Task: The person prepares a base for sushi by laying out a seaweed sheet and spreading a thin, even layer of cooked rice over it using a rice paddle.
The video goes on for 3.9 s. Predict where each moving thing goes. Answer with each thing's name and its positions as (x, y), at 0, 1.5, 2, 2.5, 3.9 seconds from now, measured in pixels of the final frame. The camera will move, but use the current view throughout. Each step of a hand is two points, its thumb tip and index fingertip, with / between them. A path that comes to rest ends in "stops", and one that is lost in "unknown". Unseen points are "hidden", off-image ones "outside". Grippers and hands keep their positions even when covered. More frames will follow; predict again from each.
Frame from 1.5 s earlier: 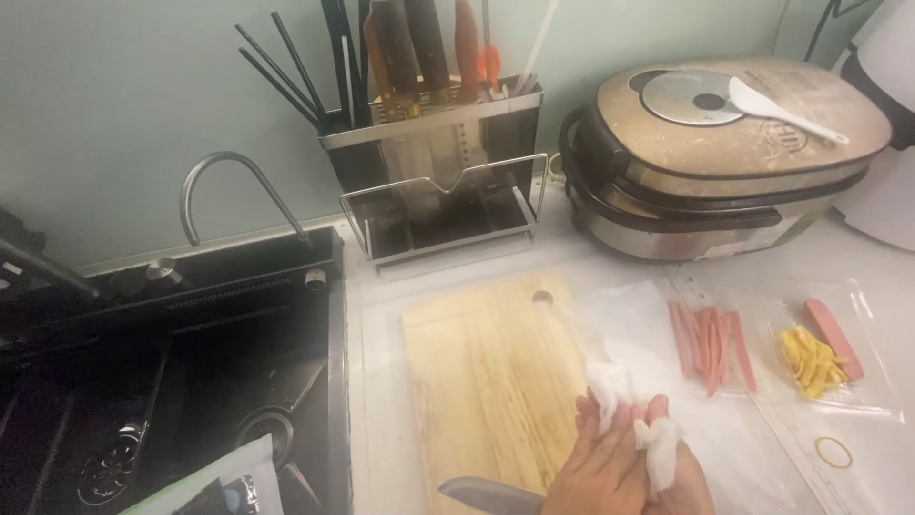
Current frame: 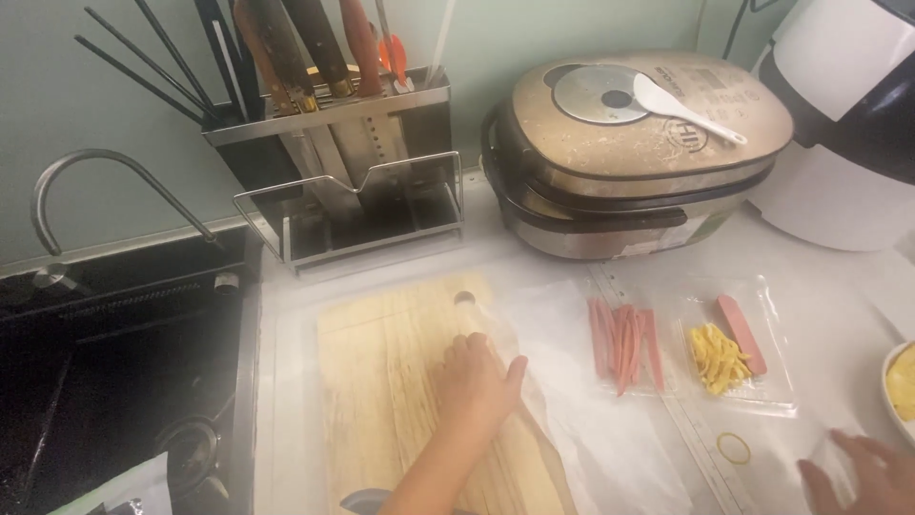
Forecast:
translucent white wrapping sheet: (593, 408) (384, 423) (416, 414) (414, 420) (432, 425)
left hand: (521, 360)/(484, 351) (317, 376)/(328, 351) (351, 390)/(363, 366) (354, 405)/(361, 367) (319, 501)/(278, 448)

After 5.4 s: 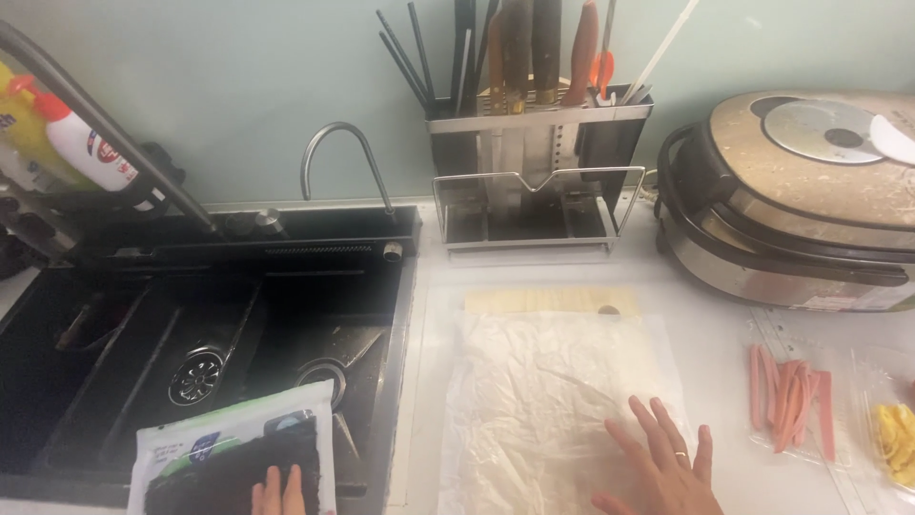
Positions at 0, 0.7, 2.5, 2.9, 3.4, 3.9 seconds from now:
dark nori sheet: (236, 479) (519, 421) hidden (704, 313) stops
white rice paddle: (898, 140) (898, 140) outside outside outside outside
bronze rice cooker lid: (844, 164) (844, 164) (844, 164) (844, 164) (844, 164) outside
left hand: (335, 504)/(300, 470) (492, 384)/(473, 347) (676, 341)/(651, 321) (824, 302)/(836, 224) (881, 248)/(892, 173) outside
right hand: (592, 494)/(608, 422) (597, 437)/(597, 390) outside outside outside outside

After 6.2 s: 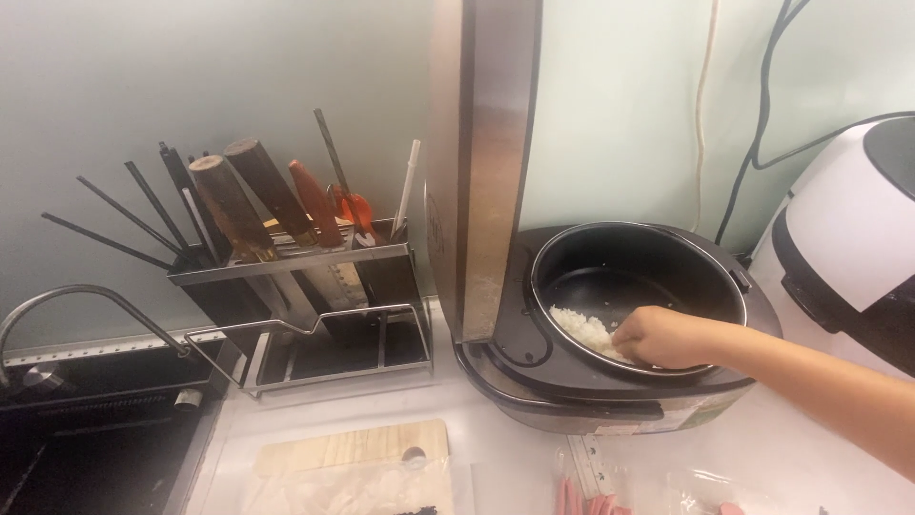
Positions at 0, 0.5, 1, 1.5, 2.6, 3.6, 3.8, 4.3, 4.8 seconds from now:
white rice paddle: (612, 345) (598, 311) (590, 324) (590, 347) (597, 386) outside outside outside (480, 484)
cooked white rice: (583, 329) (587, 321) (585, 336) (568, 327) (581, 381) outside outside stops
right hand: (623, 348)/(618, 348) (617, 314)/(612, 312) (608, 326)/(615, 339) (605, 351)/(641, 357) (603, 395)/(593, 415) outside outside outside (495, 490)/(496, 514)

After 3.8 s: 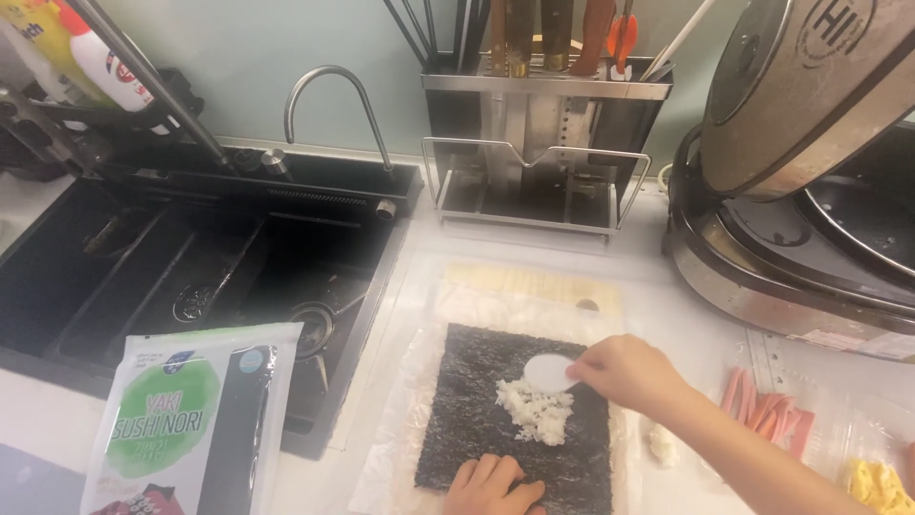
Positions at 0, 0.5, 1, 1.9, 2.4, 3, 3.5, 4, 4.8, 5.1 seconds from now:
white rice paddle: (558, 373) (594, 347) (678, 340) (521, 350) (619, 352) (872, 258) (847, 269) (858, 276) (764, 341) (512, 399)
cooked white rice: (536, 409) (536, 409) (536, 409) (519, 400) (540, 390) stops
left hand: (555, 499)/(540, 496) (661, 499)/(666, 446) (632, 434)/(652, 421) (546, 497)/(529, 481) unknown
right hand: (570, 367)/(588, 392) (609, 350)/(609, 366) (697, 348)/(687, 369) (530, 342)/(559, 358) (646, 348)/(661, 368) (912, 260)/outside (880, 276)/(872, 288) (887, 281)/(871, 292) (770, 346)/(792, 369) (529, 394)/(534, 406)

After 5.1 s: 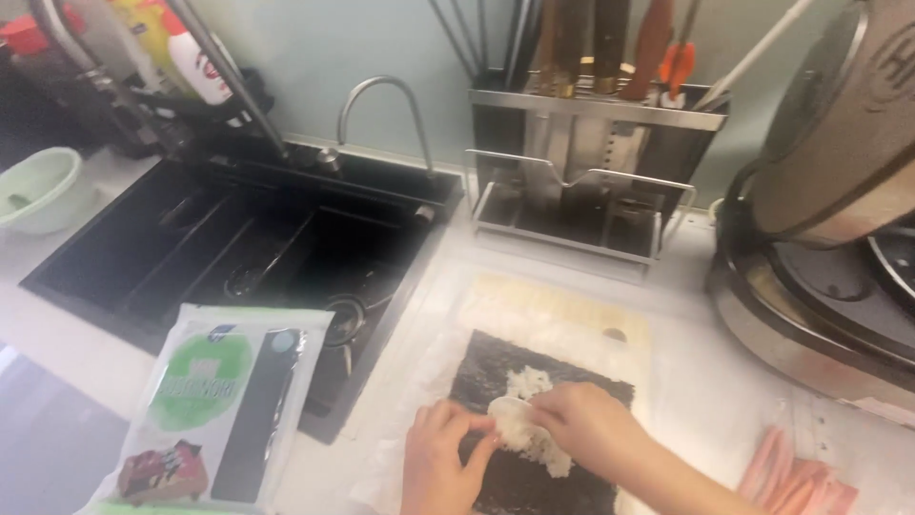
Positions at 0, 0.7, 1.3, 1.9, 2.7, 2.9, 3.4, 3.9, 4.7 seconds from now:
white rice paddle: (518, 416) outside outside outside (594, 381) (510, 381) (624, 378) outside outside
left hand: (496, 436)/(492, 431) (822, 408)/(810, 382) (895, 304)/(900, 301) outside (603, 407)/(578, 361) (491, 426)/(468, 387) (472, 396)/(465, 380) outside outside
right hand: (535, 415)/(540, 427) outside outside outside (622, 384)/(644, 406) (537, 380)/(557, 396) (658, 385)/(655, 399) outside outside

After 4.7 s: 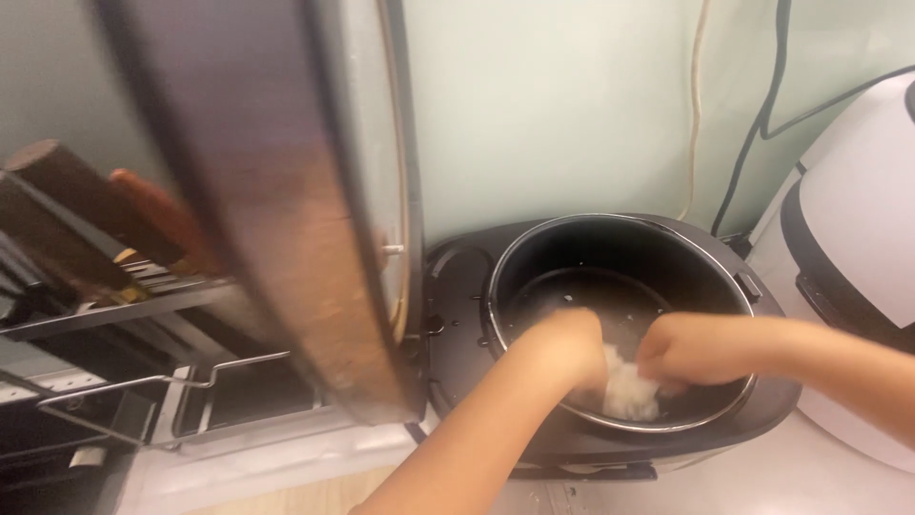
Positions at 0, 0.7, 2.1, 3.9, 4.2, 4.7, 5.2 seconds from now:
white rice paddle: (633, 379) (623, 391) outside (584, 378) (598, 304) (569, 286) (631, 391)
left hand: (593, 395)/(585, 383) (542, 493)/(520, 440) outside (579, 410)/(592, 397) (570, 361)/(574, 343) (541, 326)/(556, 325) (591, 399)/(584, 391)
right hand: (659, 372)/(679, 382) (631, 386)/(641, 419) outside (622, 361)/(587, 360) (638, 307)/(621, 305) (609, 286)/(598, 285) (671, 369)/(671, 387)

